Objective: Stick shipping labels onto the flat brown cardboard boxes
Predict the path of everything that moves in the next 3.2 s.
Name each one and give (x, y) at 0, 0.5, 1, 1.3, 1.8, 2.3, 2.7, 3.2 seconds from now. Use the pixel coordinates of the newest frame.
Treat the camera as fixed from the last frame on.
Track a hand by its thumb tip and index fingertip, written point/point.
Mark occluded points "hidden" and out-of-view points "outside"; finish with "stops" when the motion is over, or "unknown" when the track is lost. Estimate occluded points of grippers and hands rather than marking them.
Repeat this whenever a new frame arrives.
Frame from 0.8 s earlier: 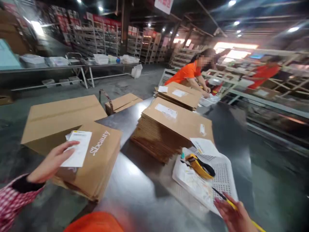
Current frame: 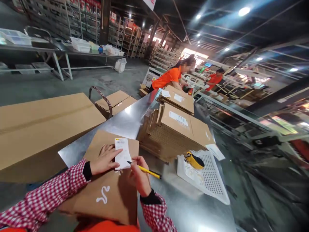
yellow pen with black ends: (144, 169) (135, 167) stops
right hand: (132, 162)/(133, 161) (124, 160)/(123, 165) stops

